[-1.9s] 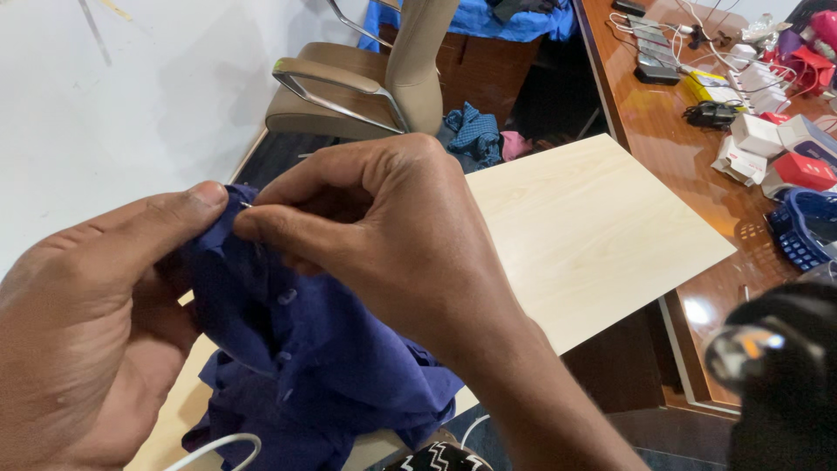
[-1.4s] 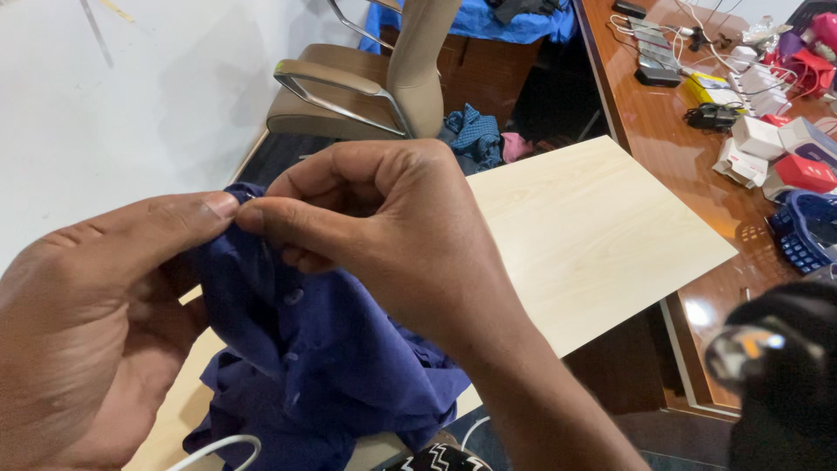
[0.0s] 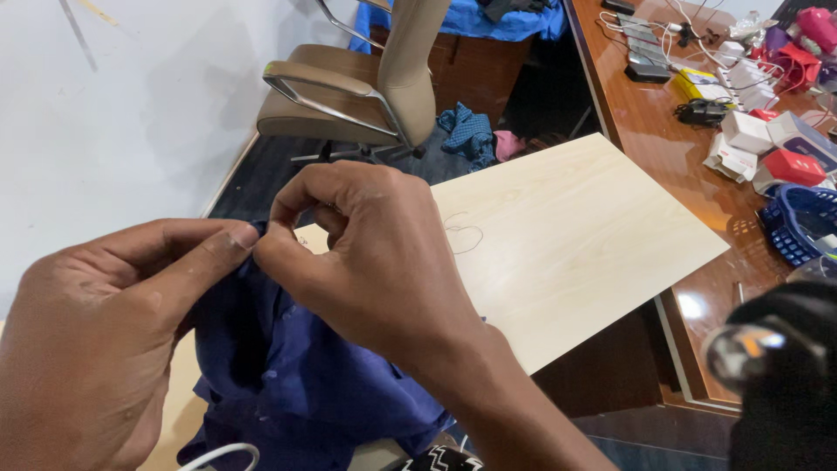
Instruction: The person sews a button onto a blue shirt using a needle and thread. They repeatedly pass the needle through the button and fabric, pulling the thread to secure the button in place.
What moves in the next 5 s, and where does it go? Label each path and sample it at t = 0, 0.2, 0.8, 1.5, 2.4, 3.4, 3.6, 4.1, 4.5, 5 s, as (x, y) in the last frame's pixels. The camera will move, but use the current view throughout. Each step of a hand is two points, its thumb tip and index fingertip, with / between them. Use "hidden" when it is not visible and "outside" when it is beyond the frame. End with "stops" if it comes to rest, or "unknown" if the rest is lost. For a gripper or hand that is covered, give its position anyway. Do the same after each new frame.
dark blue shirt: (303, 369) (303, 361) (304, 364) (316, 337) (308, 322) (321, 353) (314, 353) (309, 358) (308, 361) (303, 366)
small pointed metal sewing tool: hidden (344, 190) hidden hidden hidden hidden hidden hidden (326, 218) (326, 218)
left hand: (232, 245)/(240, 239) (217, 236)/(236, 236) (241, 257)/(253, 259) (209, 294)/(217, 303) (191, 214)/(185, 192) (288, 249)/(291, 246) (256, 252)/(253, 234) (262, 260)/(273, 221) (268, 276)/(266, 255) (226, 256)/(239, 249)
right hand: (257, 236)/(285, 236) (291, 219)/(305, 226) (284, 200)/(286, 195) (339, 164)/(347, 213) (337, 163)/(373, 194) (340, 165)/(313, 176) (343, 181)/(311, 200) (278, 220)/(285, 245) (286, 222)/(297, 234) (279, 213)/(292, 225)

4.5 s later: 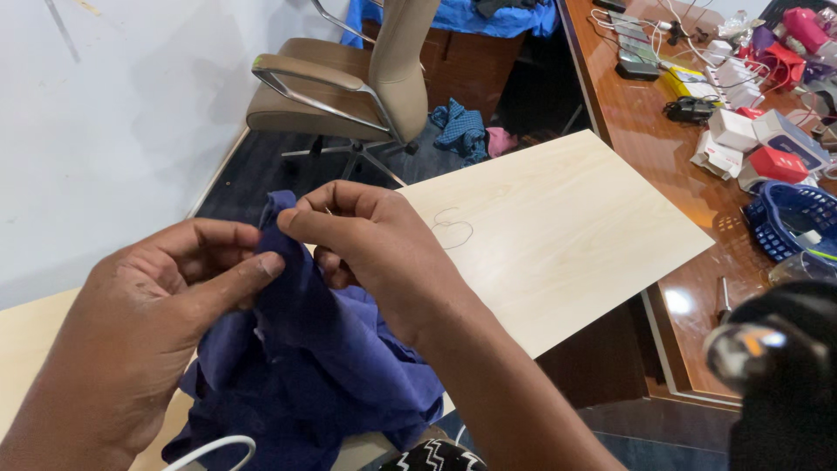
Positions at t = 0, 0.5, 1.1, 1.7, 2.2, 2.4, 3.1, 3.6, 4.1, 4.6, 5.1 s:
dark blue shirt: (307, 353) (303, 359) (301, 359) (299, 358) (299, 356) (291, 355) (298, 349) (296, 347) (298, 349) (292, 336) (293, 345)
small pointed metal sewing tool: (327, 211) (327, 211) (319, 217) (276, 213) hidden hidden hidden (305, 211) (295, 200) (282, 165) (308, 174)
left hand: (268, 269)/(266, 249) (226, 249)/(239, 242) (228, 243)/(242, 242) (223, 244)/(213, 231) (230, 242)/(236, 219) (207, 232)/(218, 218) (237, 240)/(234, 229) (252, 241)/(247, 226) (228, 223)/(243, 215) (208, 202)/(211, 176) (212, 217)/(216, 193)
right hand: (287, 214)/(298, 227) (281, 205)/(293, 217) (270, 232)/(278, 232) (279, 226)/(284, 220) (259, 230)/(254, 214) (277, 215)/(272, 202) (273, 217)/(264, 213) (287, 229)/(288, 203) (283, 214)/(282, 194) (300, 174)/(280, 134) (322, 182)/(285, 165)

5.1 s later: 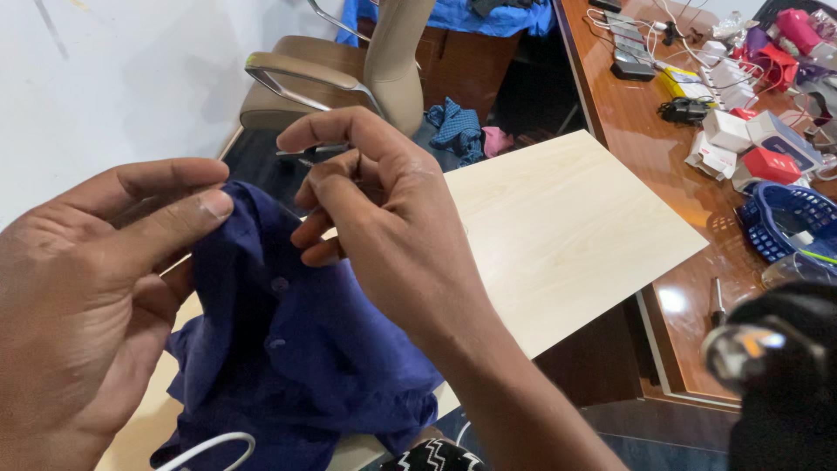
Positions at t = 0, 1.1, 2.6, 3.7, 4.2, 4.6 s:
small pointed metal sewing tool: (309, 162) hidden (256, 171) (249, 190) (242, 194) (232, 188)
left hand: (213, 206)/(217, 183) (239, 217)/(248, 214) (214, 193)/(218, 192) (196, 195)/(214, 182) (199, 199)/(217, 185) (192, 204)/(204, 185)
right hand: (323, 170)/(286, 153) (266, 195)/(265, 189) (265, 184)/(265, 172) (262, 205)/(247, 180) (257, 201)/(245, 186) (249, 190)/(242, 182)

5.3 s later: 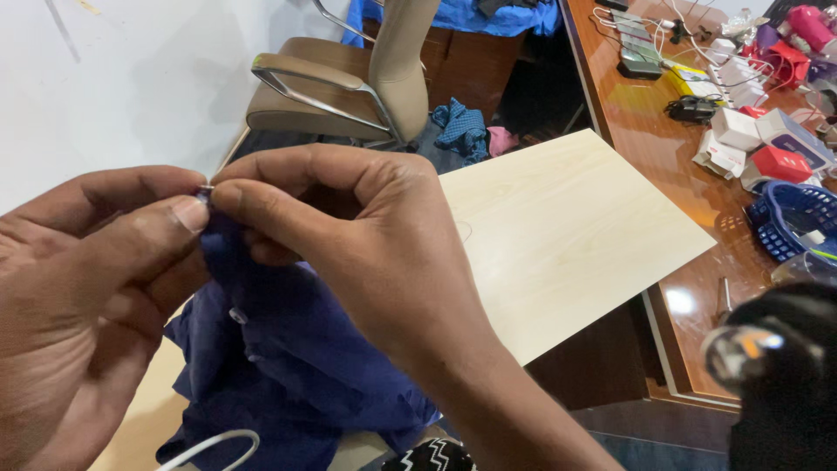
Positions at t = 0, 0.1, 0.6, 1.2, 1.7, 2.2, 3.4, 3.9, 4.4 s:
dark blue shirt: (288, 347) (287, 342) (293, 334) (298, 333) (299, 342) (293, 343) (279, 358) (276, 350) (274, 363)
small pointed metal sewing tool: (209, 187) (214, 184) (232, 185) (231, 192) (226, 195) (200, 193) hidden (170, 174) (176, 192)
left hand: (175, 209)/(186, 188) (172, 207)/(185, 188) (188, 206)/(201, 178) (202, 214)/(189, 187) (194, 215)/(190, 193) (191, 223)/(192, 203) (173, 230)/(189, 214) (169, 217)/(175, 201) (165, 215)/(172, 198)
right hand: (226, 191)/(216, 174) (240, 190)/(223, 172) (253, 191)/(241, 174) (255, 197)/(238, 179) (250, 202)/(234, 186) (229, 192)/(215, 181) (229, 218)/(220, 202) (215, 178)/(188, 182) (206, 192)/(188, 185)

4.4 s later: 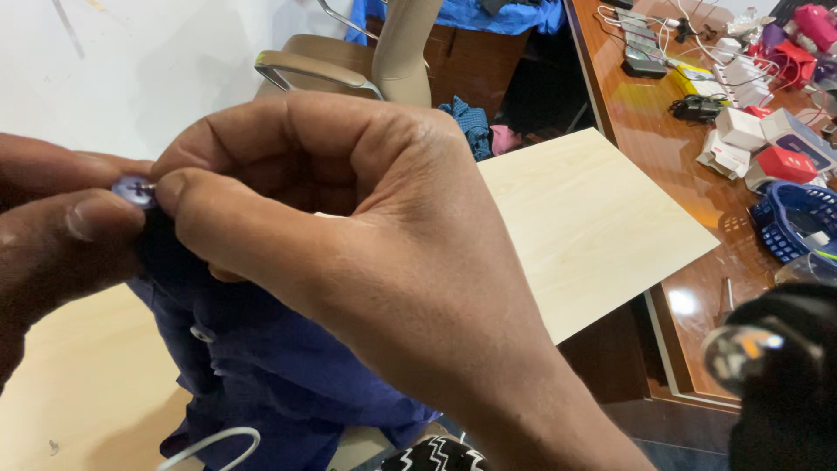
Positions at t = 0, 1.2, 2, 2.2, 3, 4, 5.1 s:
small pointed metal sewing tool: (150, 187) hidden (161, 174) (137, 190) (112, 189) hidden (195, 186)
left hand: (155, 211)/(163, 194) (139, 199)/(141, 184) (110, 203)/(109, 195) (129, 207)/(159, 224) (128, 205)/(142, 197) (118, 213)/(111, 185) (88, 230)/(52, 169)
right hand: (180, 186)/(165, 179) (183, 202)/(167, 193) (200, 188)/(203, 176) (157, 198)/(163, 179) (158, 188)/(149, 181) (197, 191)/(172, 176) (127, 211)/(119, 174)

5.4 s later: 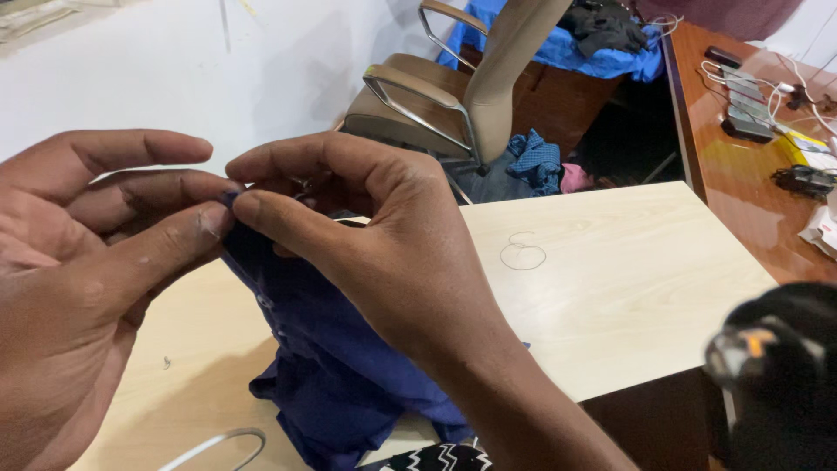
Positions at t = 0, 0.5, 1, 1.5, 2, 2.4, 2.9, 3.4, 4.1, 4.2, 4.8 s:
dark blue shirt: (340, 351) (335, 353) (347, 345) (336, 326) (327, 330) (333, 344) (330, 335) (328, 336) (334, 334) (335, 334) (318, 338)
small pointed metal sewing tool: (303, 186) (292, 198) hidden hidden hidden (313, 201) (326, 194) (340, 186) (320, 188) (317, 189) (300, 190)
left hand: (204, 214)/(192, 160) (194, 228)/(173, 175) (203, 222)/(178, 153) (223, 212)/(232, 208) (225, 227)/(239, 221) (230, 225)/(247, 221) (242, 211)/(255, 208) (229, 196)/(237, 188) (242, 212)/(241, 193) (241, 215)/(241, 198) (234, 208)/(253, 213)
right hand: (246, 206)/(243, 171) (230, 234)/(226, 196) (260, 201)/(237, 192) (271, 184)/(250, 170) (270, 207)/(256, 199) (274, 221)/(256, 202) (303, 201)/(290, 177) (306, 191)/(291, 172) (318, 199)/(307, 200) (311, 190)/(300, 188) (337, 173)/(309, 195)

